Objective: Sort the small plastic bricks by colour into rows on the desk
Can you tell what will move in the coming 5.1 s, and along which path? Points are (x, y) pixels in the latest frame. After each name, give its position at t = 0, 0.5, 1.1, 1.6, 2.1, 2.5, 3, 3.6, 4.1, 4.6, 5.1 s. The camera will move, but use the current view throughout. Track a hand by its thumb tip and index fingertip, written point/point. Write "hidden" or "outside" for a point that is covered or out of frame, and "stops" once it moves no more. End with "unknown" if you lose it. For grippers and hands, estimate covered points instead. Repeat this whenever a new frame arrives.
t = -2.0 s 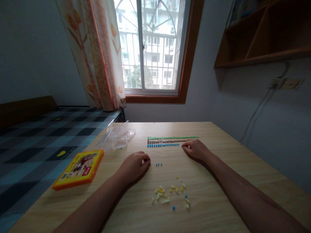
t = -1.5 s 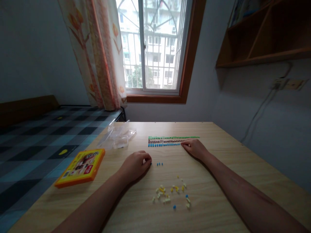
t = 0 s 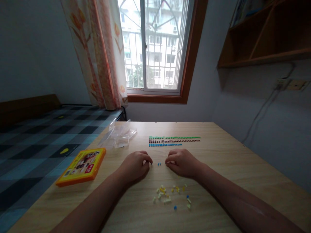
small blue brick: (166, 163) (186, 147) (183, 144) stops
small blue brick: hidden hidden hidden hidden (158, 160) (159, 157) (172, 151) (186, 145) stops
left hand: (146, 164)/(153, 165) (146, 162)/(152, 163) (147, 161)/(152, 163) (147, 161)/(152, 162) (150, 162)/(158, 159) (147, 158)/(154, 157) (151, 164)/(159, 165) (151, 163)/(157, 165) (151, 162)/(157, 164) (155, 162)/(163, 160) (154, 163)/(160, 164)
right hand: (169, 164)/(168, 167) (189, 147)/(187, 150) (184, 144)/(183, 145) (185, 144)/(182, 144) (179, 145)/(175, 144) (166, 158)/(159, 157) (171, 158)/(170, 161) (188, 145)/(186, 146) (185, 144)/(184, 146) (181, 145)/(179, 146) (168, 160)/(163, 161)

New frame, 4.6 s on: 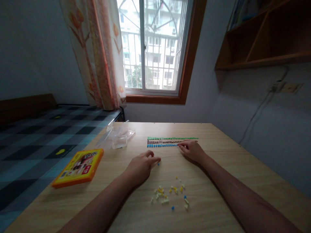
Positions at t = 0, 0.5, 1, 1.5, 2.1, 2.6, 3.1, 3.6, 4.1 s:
small blue brick: (158, 164) (158, 164) (182, 151) (184, 146) stops
small blue brick: hidden hidden hidden hidden hidden (159, 165) (160, 165) (185, 149) (184, 145)
left hand: (153, 163)/(161, 160) (153, 164)/(158, 165) (152, 165)/(158, 167) (153, 165)/(159, 167) (152, 165)/(159, 166) (151, 166)/(159, 168) (150, 164)/(157, 166) (149, 163)/(156, 163) (149, 163)/(155, 162)
right hand: (180, 146)/(177, 147) (166, 161)/(161, 162) (185, 151)/(183, 153) (185, 145)/(183, 146) (185, 144)/(182, 145) (169, 158)/(166, 160) (166, 167)/(161, 169) (188, 149)/(186, 152) (186, 146)/(183, 146)

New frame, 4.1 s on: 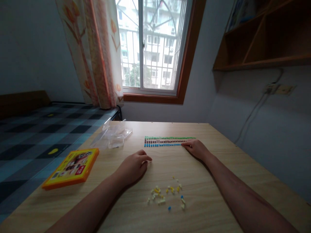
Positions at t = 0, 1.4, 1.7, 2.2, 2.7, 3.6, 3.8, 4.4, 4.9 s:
small blue brick: (182, 197) (182, 197) (182, 196) (188, 171) (191, 154) (187, 152) (187, 152) (183, 144) (183, 144)
left hand: (146, 163)/(153, 162) (163, 199)/(167, 203) (168, 208)/(172, 208) (166, 208)/(165, 213) (154, 173)/(155, 176) (149, 165)/(148, 168) (149, 165)/(148, 168) (150, 166)/(150, 169) (151, 166)/(152, 169)
right hand: (184, 145)/(181, 145) (186, 176)/(182, 177) (187, 194)/(182, 196) (189, 194)/(183, 198) (194, 154)/(192, 156) (191, 153)/(188, 153) (189, 153)/(187, 153) (184, 144)/(182, 144) (184, 144)/(182, 144)

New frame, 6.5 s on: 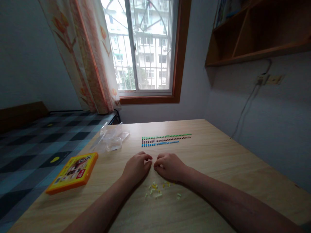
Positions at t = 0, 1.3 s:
small blue brick: (155, 168) (173, 148)
left hand: (149, 162)/(152, 161) (143, 160)/(146, 160)
right hand: (157, 168)/(155, 170) (175, 149)/(173, 151)

